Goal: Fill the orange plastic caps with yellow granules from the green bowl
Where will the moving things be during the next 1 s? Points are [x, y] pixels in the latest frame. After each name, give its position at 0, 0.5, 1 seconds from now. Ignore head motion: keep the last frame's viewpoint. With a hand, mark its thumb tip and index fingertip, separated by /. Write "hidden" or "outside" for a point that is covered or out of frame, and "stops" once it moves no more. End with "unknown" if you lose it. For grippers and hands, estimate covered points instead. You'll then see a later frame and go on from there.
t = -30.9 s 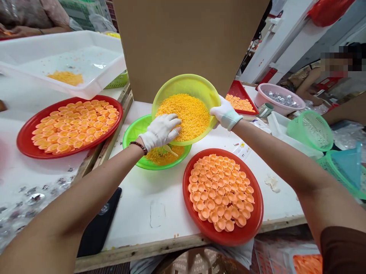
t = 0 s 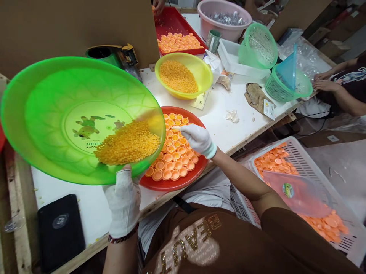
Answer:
green plastic bowl of granules: [83, 120] [116, 121] [79, 121]
small white plastic spoon: [177, 128] [167, 136] [182, 137]
left hand: [134, 163]/[113, 151] [145, 162]/[135, 150] [129, 164]/[107, 153]
right hand: [181, 133]/[177, 132] [172, 128]/[172, 131] [187, 132]/[186, 134]

